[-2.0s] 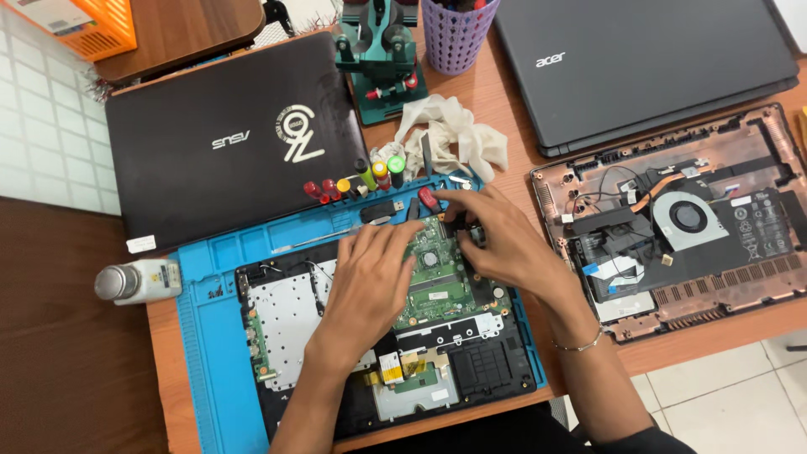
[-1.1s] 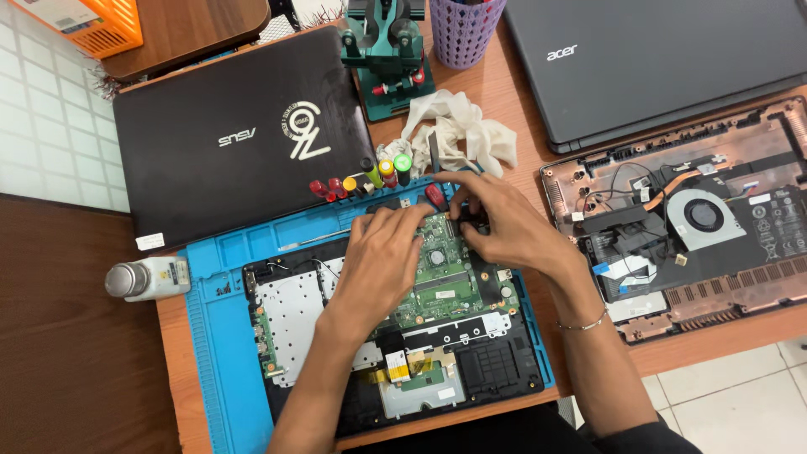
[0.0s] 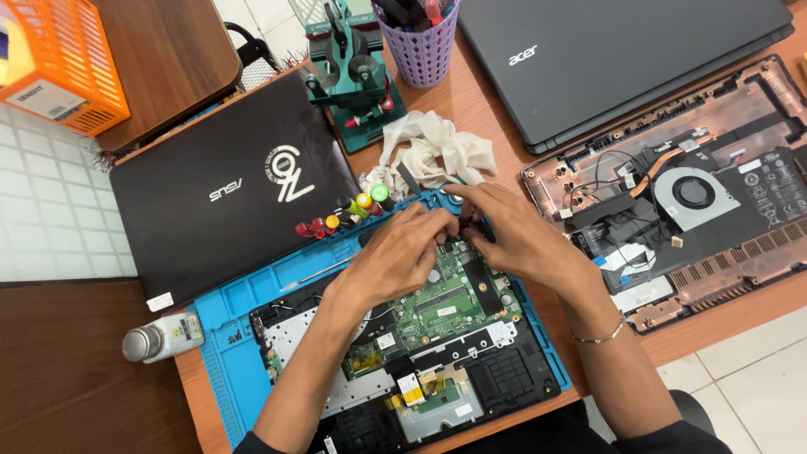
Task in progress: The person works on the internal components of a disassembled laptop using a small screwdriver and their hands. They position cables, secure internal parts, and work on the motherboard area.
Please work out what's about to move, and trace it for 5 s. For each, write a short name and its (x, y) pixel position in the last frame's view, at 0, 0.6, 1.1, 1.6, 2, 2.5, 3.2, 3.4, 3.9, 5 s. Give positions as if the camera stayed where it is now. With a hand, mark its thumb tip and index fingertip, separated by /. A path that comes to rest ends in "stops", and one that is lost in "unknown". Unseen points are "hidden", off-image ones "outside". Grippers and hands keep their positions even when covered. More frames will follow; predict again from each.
left hand: (430, 249)/(446, 234) (431, 248)/(448, 234) (435, 249)/(448, 235) (429, 249)/(444, 231) (434, 251)/(448, 237) (434, 250)/(447, 234) (430, 250)/(444, 235) (430, 254)/(437, 235) (421, 258)/(434, 238) (405, 270)/(419, 247)
right hand: (469, 236)/(448, 186) (466, 237)/(448, 182) (466, 236)/(447, 181) (466, 240)/(447, 180) (467, 238)/(447, 179) (465, 238)/(447, 177) (467, 240)/(448, 180) (466, 239)/(445, 188) (460, 250)/(442, 227) (449, 258)/(447, 237)

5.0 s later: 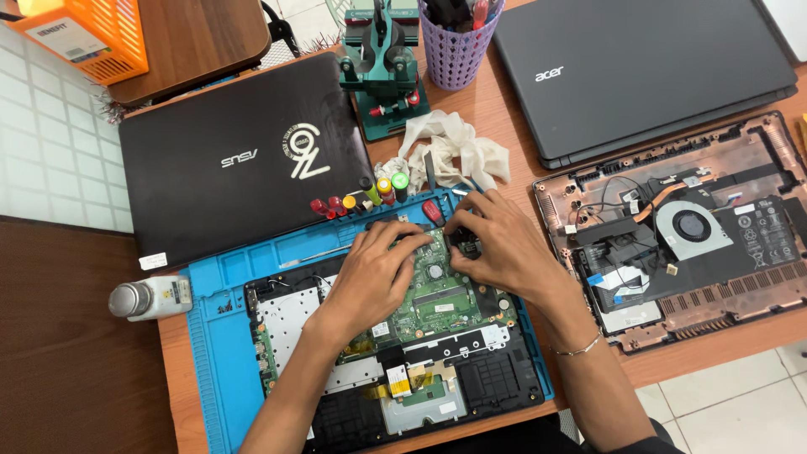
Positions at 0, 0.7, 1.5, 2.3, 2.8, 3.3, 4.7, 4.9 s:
dark metal tweezers: (430, 172) (430, 172) (430, 172) (430, 172) (430, 172) (430, 172) (441, 200) (447, 201)
left hand: (410, 260)/(426, 238) (412, 260)/(427, 239) (447, 254)/(450, 235) (457, 252)/(447, 233) (454, 252)/(447, 233) (435, 214)/(424, 186) (454, 211)/(454, 208) (459, 212)/(457, 208)
right hand: (454, 254)/(455, 233) (460, 256)/(461, 228) (476, 256)/(479, 224) (477, 254)/(478, 221) (477, 255)/(479, 223) (476, 254)/(478, 233) (498, 244)/(491, 226) (498, 244)/(491, 226)

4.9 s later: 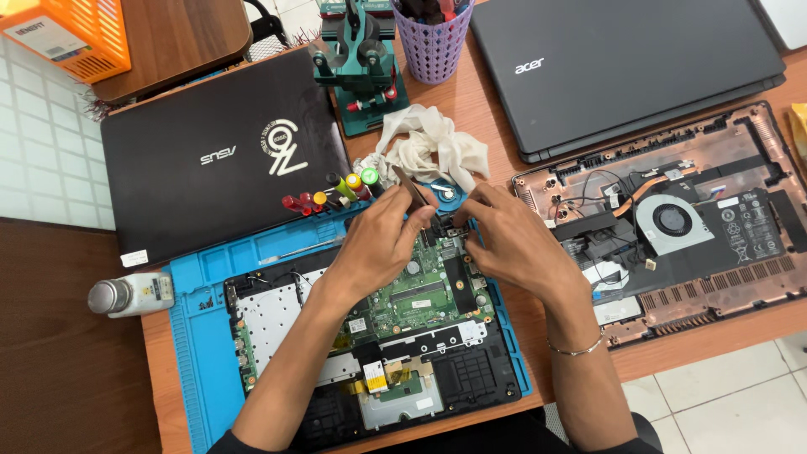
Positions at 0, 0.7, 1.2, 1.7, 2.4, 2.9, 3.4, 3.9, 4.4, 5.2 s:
dark metal tweezers: (417, 198) (429, 192) (421, 190) (442, 198) (428, 208) (407, 197) (406, 198) (413, 184) (406, 186) (413, 189)
left hand: (430, 210)/(430, 204) (437, 210)/(435, 202) (434, 206)/(433, 207) (448, 216)/(441, 205) (442, 222)/(434, 219) (423, 204)/(425, 209) (422, 206)/(422, 206) (424, 190)/(424, 197) (421, 194)/(422, 199) (426, 197)/(426, 204)

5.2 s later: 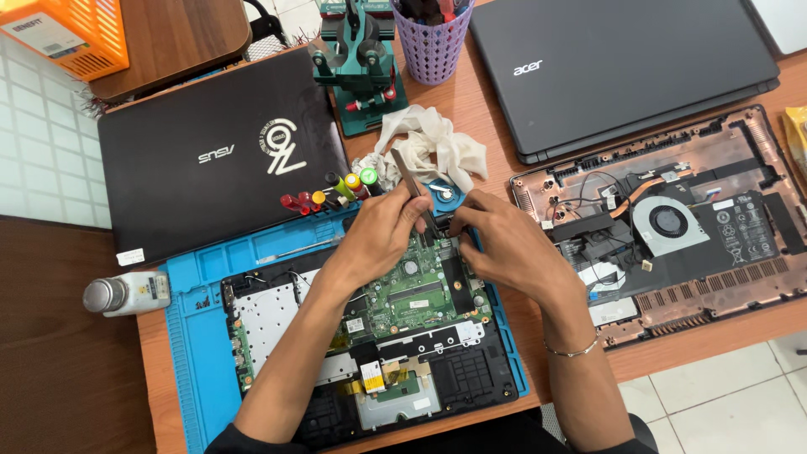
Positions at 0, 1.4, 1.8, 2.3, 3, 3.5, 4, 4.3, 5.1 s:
dark metal tweezers: (412, 188) (404, 185) (410, 190) (412, 202) (404, 204) (421, 224) (399, 204) (393, 191) (396, 197)
left hand: (426, 197)/(425, 203) (419, 191)/(422, 202) (424, 200)/(426, 203) (428, 212)/(427, 210) (421, 212)/(421, 212) (436, 232)/(430, 228) (417, 210)/(418, 211) (409, 196)/(414, 204) (413, 201)/(418, 209)

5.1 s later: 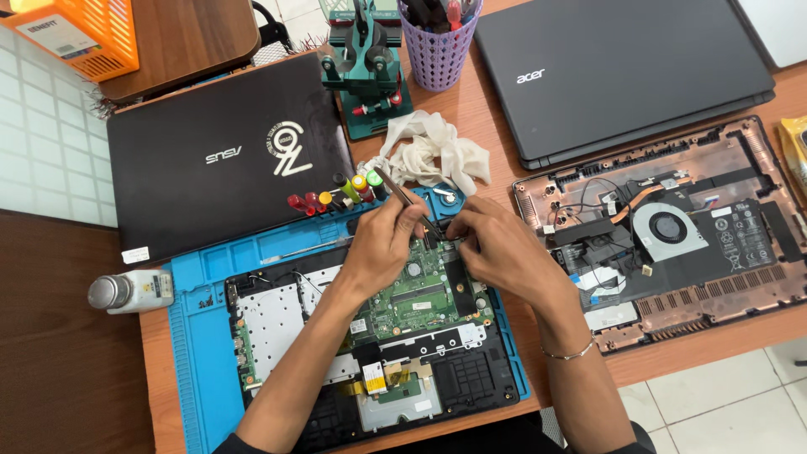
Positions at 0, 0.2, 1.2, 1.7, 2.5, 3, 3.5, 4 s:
dark metal tweezers: (402, 199) (397, 193) (390, 209) (383, 216) (400, 178) (410, 173) (409, 164) (400, 168)
left hand: (419, 204)/(423, 212) (413, 198)/(418, 208) (408, 216)/(412, 215) (409, 220)/(403, 207) (420, 190)/(403, 184) (426, 188)/(414, 176) (412, 186)/(396, 178) (408, 185)/(390, 171)
right hand: (469, 239)/(459, 233) (468, 242)/(458, 234) (448, 239)/(455, 230) (447, 243)/(457, 233) stops

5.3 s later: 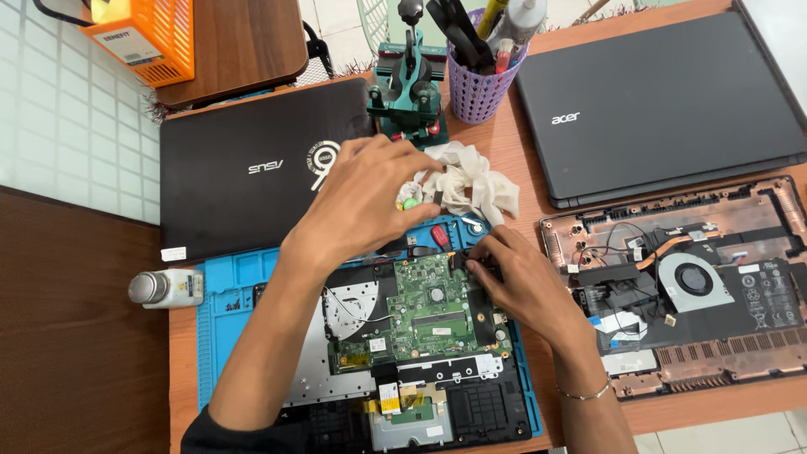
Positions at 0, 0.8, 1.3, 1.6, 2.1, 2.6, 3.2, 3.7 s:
left hand: (435, 213)/(435, 171) (342, 285)/(347, 274) (251, 313)/(255, 298) (254, 314)/(254, 296) (247, 333)/(247, 316) (263, 385)/(255, 368) (287, 400)/(256, 385) outside/(391, 398)
right hand: (469, 264)/(480, 257) (470, 247)/(472, 237) (423, 288)/(422, 267) (361, 327)/(376, 298) (368, 320)/(375, 307) (501, 314)/(514, 277) (504, 344)/(514, 306) outside/(452, 384)

